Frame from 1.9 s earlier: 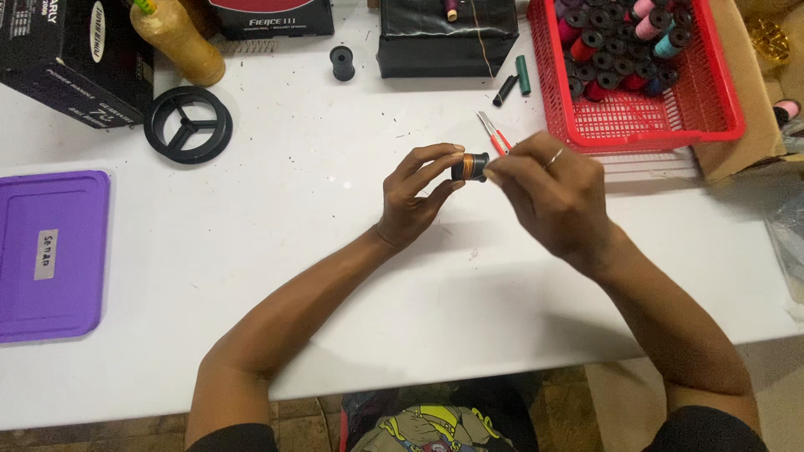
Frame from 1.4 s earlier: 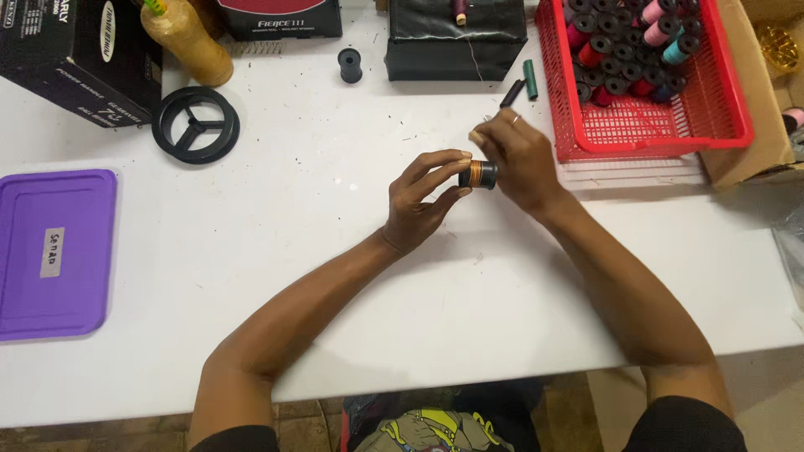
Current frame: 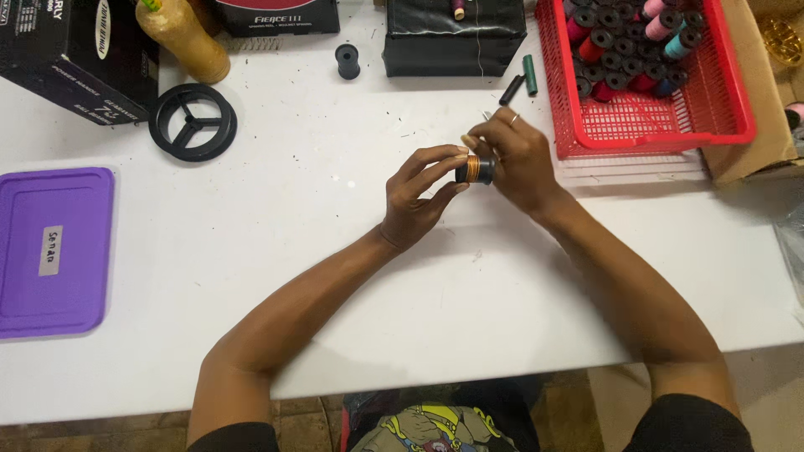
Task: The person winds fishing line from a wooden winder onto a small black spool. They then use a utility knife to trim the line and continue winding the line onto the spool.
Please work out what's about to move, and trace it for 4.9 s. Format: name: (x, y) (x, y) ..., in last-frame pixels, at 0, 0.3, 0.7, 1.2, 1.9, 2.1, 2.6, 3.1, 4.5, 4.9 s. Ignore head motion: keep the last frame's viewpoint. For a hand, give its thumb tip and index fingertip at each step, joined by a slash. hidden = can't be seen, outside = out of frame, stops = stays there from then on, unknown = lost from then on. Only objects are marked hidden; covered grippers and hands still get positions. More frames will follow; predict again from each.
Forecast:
right hand: (470, 132)/(472, 138) (462, 199)/(465, 200) (505, 146)/(503, 150) (474, 122)/(475, 128) (492, 153)/(495, 154) (484, 128)/(487, 131) (470, 157)/(469, 157) (486, 210)/(487, 212) (475, 218)/(475, 217) (497, 146)/(499, 149)

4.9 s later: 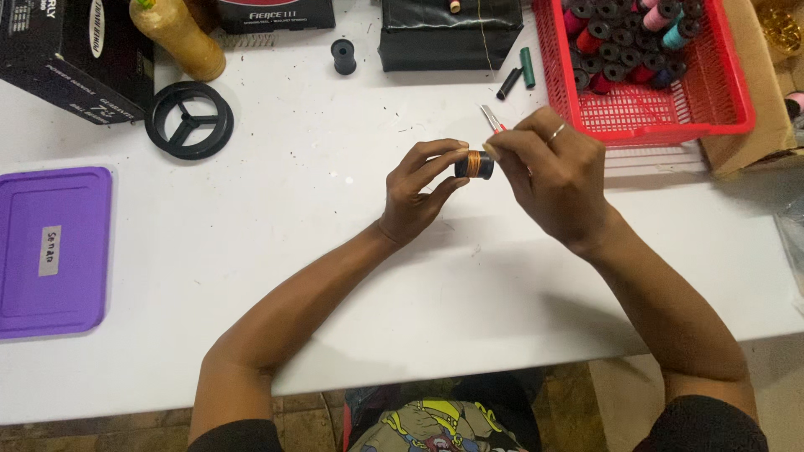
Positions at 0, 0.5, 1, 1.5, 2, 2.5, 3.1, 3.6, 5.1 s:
right hand: (494, 139)/(496, 142) (478, 118)/(480, 122) (491, 205)/(489, 204) (508, 113)/(514, 117) (470, 166)/(477, 171) (504, 200)/(503, 201) (477, 159)/(480, 155) (511, 182)/(510, 186) (483, 115)/(486, 116)

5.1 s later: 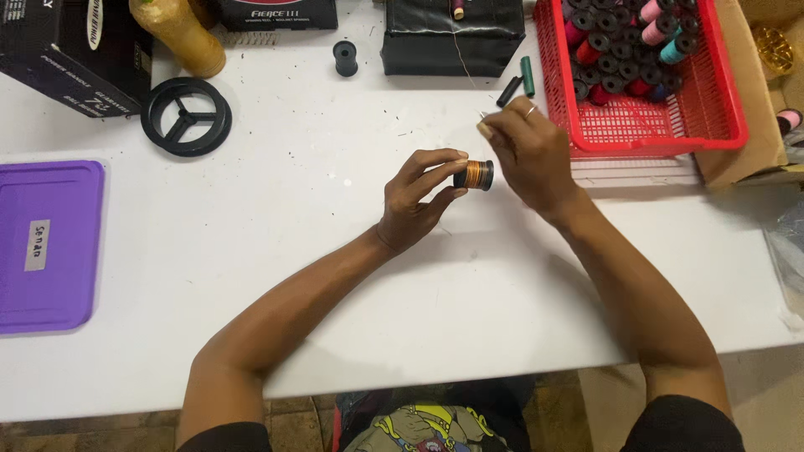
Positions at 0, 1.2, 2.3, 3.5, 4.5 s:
right hand: (485, 123)/(487, 124) (480, 161)/(482, 159) (482, 140)/(485, 142) (478, 172)/(484, 172) (480, 118)/(492, 121)

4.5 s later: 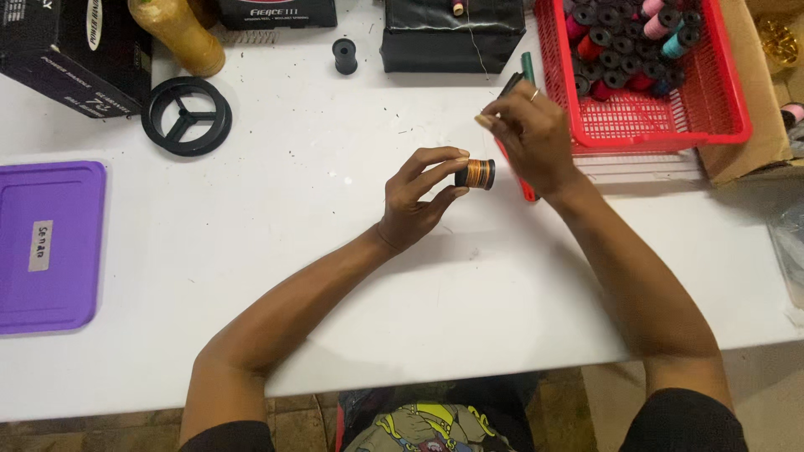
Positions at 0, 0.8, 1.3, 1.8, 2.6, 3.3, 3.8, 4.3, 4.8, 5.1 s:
right hand: (479, 115)/(491, 117) (514, 137)/(517, 140) (485, 150)/(478, 152) (503, 203)/(504, 204) (471, 155)/(474, 159) (525, 156)/(524, 159) (480, 92)/(490, 94) (475, 225)/(473, 222) (525, 116)/(531, 123) (498, 57)/(510, 64)

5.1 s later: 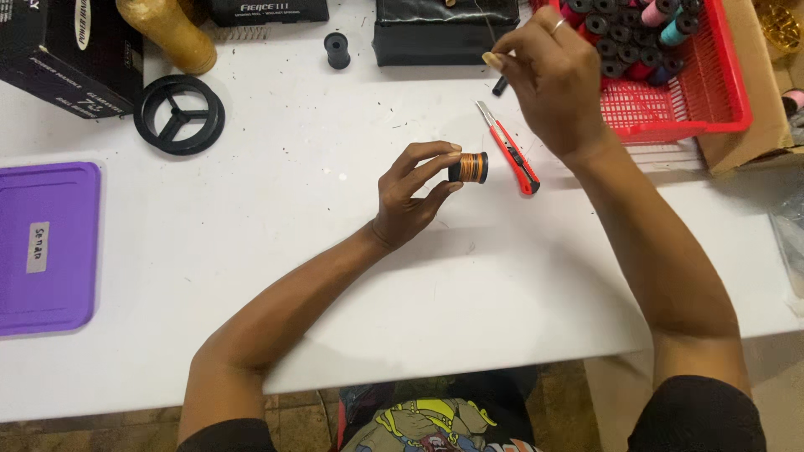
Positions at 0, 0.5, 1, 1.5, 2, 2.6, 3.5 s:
right hand: (489, 48)/(501, 55) (469, 187)/(470, 187) (506, 176)/(506, 176) (473, 80)/(479, 86) (471, 211)/(470, 210) (504, 79)/(511, 85) (496, 218)/(495, 216)

